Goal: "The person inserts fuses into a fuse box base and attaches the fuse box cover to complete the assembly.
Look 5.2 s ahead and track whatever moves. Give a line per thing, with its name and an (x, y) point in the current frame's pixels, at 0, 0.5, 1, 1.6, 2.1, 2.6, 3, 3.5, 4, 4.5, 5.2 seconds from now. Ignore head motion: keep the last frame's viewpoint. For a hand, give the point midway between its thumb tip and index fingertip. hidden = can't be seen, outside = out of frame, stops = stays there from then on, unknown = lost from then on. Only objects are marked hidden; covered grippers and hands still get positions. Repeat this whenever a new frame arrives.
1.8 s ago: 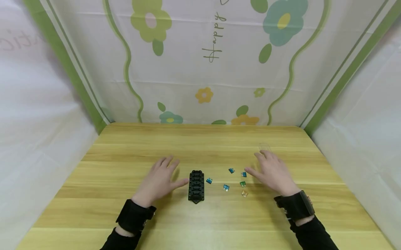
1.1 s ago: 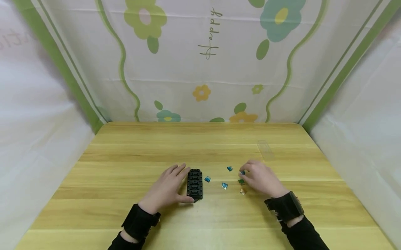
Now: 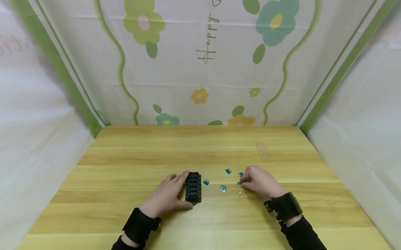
green blade fuse: (239, 184) (239, 183) (239, 184) (239, 183) (239, 183) (240, 179) (238, 176) (233, 174) (224, 173) (212, 169) (201, 168)
right hand: (241, 186) (240, 186) (240, 186) (240, 186) (241, 187) (242, 184) (240, 180) (235, 177) (226, 177) (213, 173) (201, 170)

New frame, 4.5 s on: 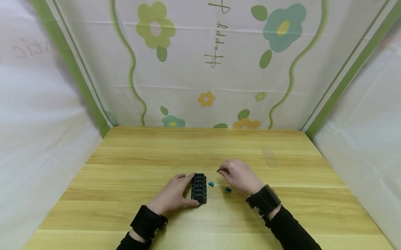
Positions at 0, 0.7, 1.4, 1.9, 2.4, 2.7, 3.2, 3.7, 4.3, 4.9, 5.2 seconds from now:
green blade fuse: (218, 171) (207, 169) (199, 172) (198, 172) stops
right hand: (219, 174) (207, 171) (201, 173) stops

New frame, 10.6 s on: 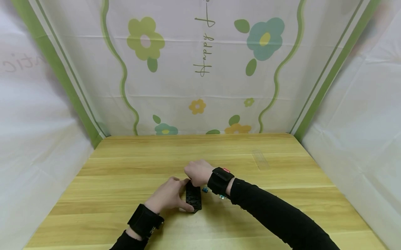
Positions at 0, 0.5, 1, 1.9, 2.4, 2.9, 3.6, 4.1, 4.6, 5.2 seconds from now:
right hand: (192, 180) (191, 180) (190, 179) (191, 180) (191, 180) (192, 180) (198, 174) (217, 170) (236, 175) (241, 179)

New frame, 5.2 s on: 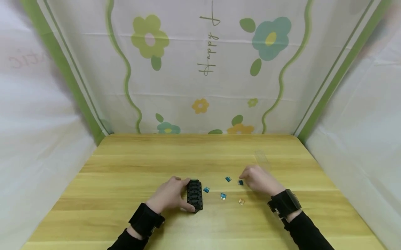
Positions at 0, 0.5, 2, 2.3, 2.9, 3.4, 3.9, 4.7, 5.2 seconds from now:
blue blade fuse: (241, 183) (240, 182) (239, 182) (239, 182) (238, 181) (237, 180) (237, 178) (210, 177) (197, 180)
right hand: (244, 180) (241, 184) (239, 184) (239, 183) (239, 183) (238, 181) (238, 178) (210, 181) (196, 183)

